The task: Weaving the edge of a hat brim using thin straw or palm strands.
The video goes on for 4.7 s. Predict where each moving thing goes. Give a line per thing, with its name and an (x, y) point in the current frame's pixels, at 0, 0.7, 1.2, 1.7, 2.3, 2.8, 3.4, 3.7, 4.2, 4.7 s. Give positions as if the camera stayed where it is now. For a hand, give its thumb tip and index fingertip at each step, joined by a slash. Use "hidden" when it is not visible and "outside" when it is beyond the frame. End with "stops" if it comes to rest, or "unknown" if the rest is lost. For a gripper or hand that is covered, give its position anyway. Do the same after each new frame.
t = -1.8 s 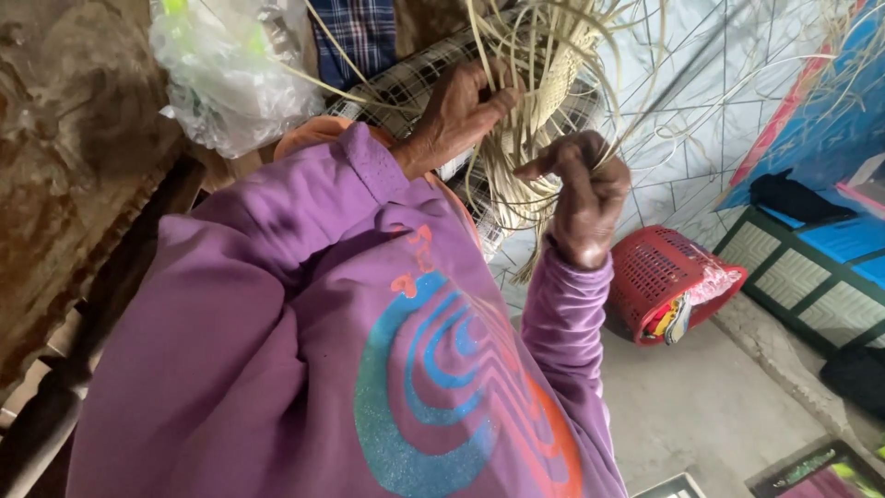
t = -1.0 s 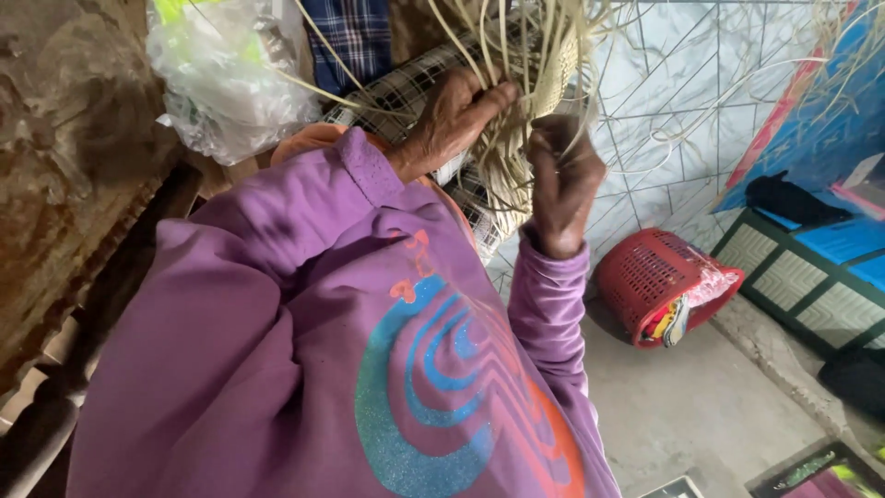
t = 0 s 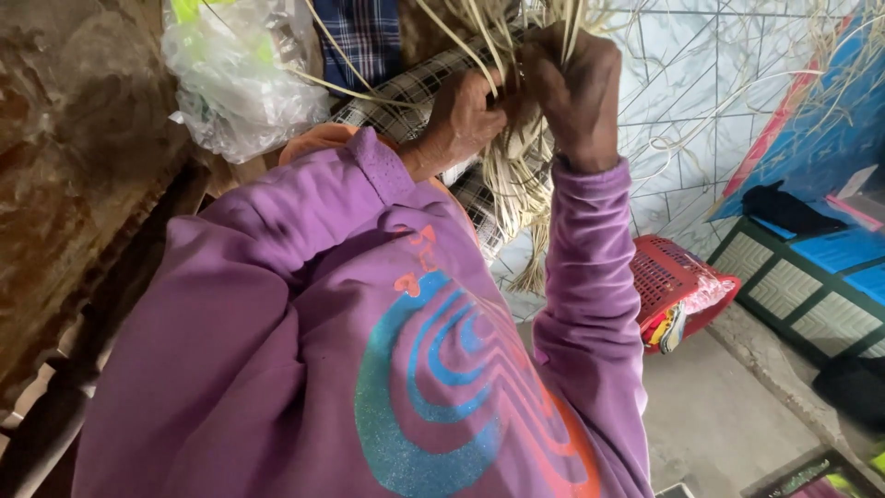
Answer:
woven straw hat brim with loose strands: (528, 118) (531, 118) (530, 135) (547, 87) (547, 89) (549, 88) (533, 121) (549, 90) (533, 115) (549, 89)
left hand: (519, 101)/(518, 88) (521, 110)/(525, 96) (529, 127)/(527, 92) (518, 108)/(522, 115) (521, 102)/(509, 96) (524, 106)/(517, 84) (522, 108)/(528, 90) (525, 100)/(511, 100) (524, 109)/(515, 97) (525, 91)/(477, 110)
right hand: (530, 53)/(523, 65) (544, 64)/(545, 85) (518, 59)/(504, 47) (598, 144)/(615, 165) (607, 180)/(638, 164) (535, 150)/(539, 139) (535, 55)/(530, 58) (579, 124)/(626, 127) (544, 79)/(545, 64) (570, 178)/(582, 168)

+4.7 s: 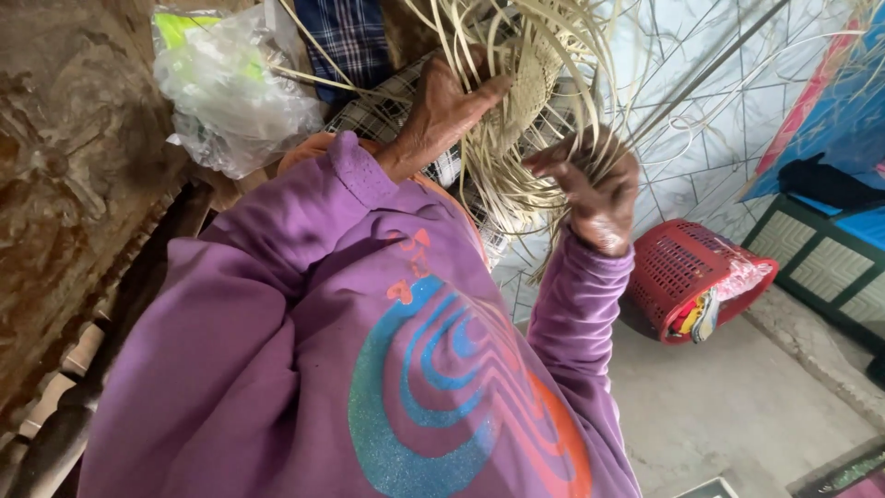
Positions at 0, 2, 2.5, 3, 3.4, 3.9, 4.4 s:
woven straw hat brim with loose strands: (528, 83) (534, 93) (535, 92) (545, 88) stops
left hand: (507, 87)/(462, 109) outside (500, 116)/(507, 110) (490, 106)/(483, 120) (513, 115)/(504, 124) (497, 114)/(508, 101) (501, 110)/(492, 102)
right hand: (553, 171)/(564, 160) (487, 168)/(554, 119) (482, 166)/(551, 116) (518, 269)/(549, 230) (500, 202)/(609, 142) (482, 141)/(569, 89) (480, 142)/(570, 91)

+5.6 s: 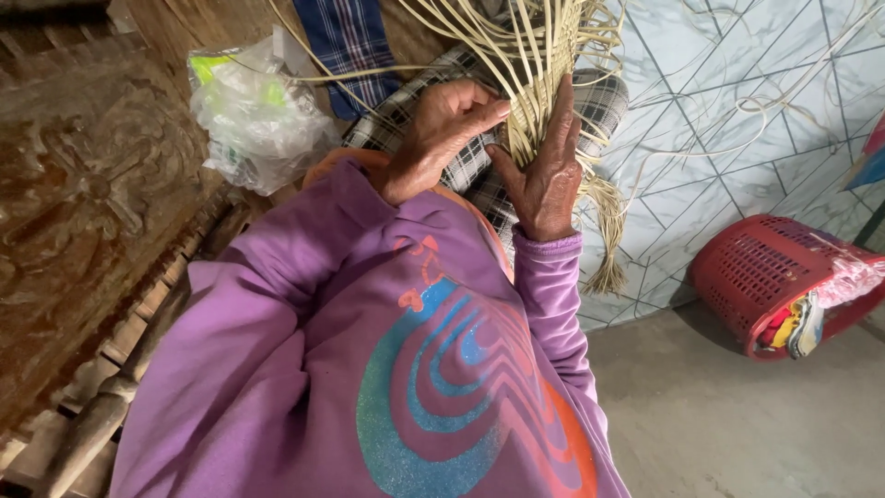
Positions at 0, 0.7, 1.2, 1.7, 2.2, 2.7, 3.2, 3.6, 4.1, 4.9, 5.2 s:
woven straw hat brim with loose strands: (542, 80) (541, 76) (558, 60) (556, 55) (558, 56) (556, 54) (556, 52) (555, 52) (553, 50) (554, 61) (536, 79)
left hand: (502, 114)/(501, 116) (497, 110)/(482, 103) (503, 114)/(500, 102) (497, 119)/(495, 120) (503, 112)/(490, 118) (488, 101)/(476, 100) (495, 117)/(497, 118) (487, 115)/(483, 102) (493, 115)/(499, 111) (503, 106)/(506, 116) (492, 100)/(495, 103)
right hand: (483, 141)/(571, 85) (491, 158)/(566, 83) (491, 114)/(495, 80) (526, 104)/(533, 99) (525, 104)/(528, 98) (536, 98)/(549, 87) (532, 99)/(541, 89) (518, 103)/(536, 106) (505, 116)/(510, 90) (487, 137)/(502, 137) (552, 182)/(560, 191)

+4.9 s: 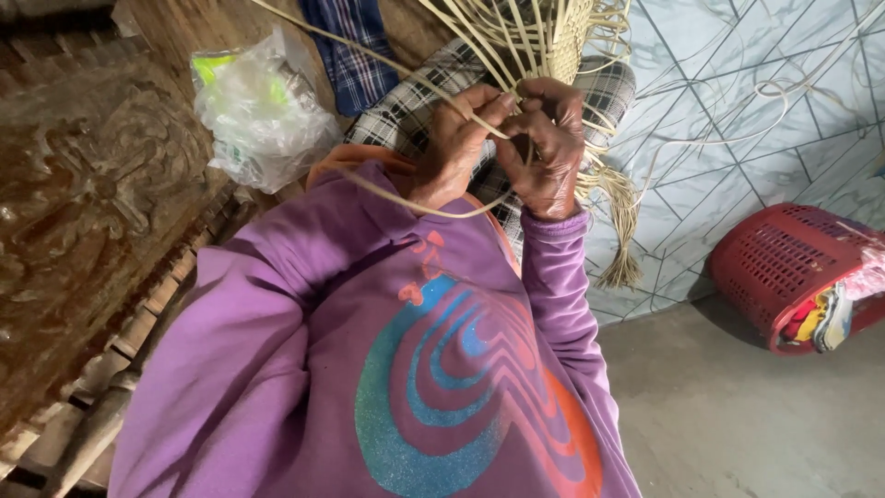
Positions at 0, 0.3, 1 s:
woven straw hat brim with loose strands: (559, 58) (540, 76) (546, 83)
left hand: (507, 105)/(511, 114) (495, 99)/(498, 101) (496, 98)/(495, 96)
right hand: (490, 137)/(505, 136) (557, 181)/(566, 191) (552, 182)/(621, 141)

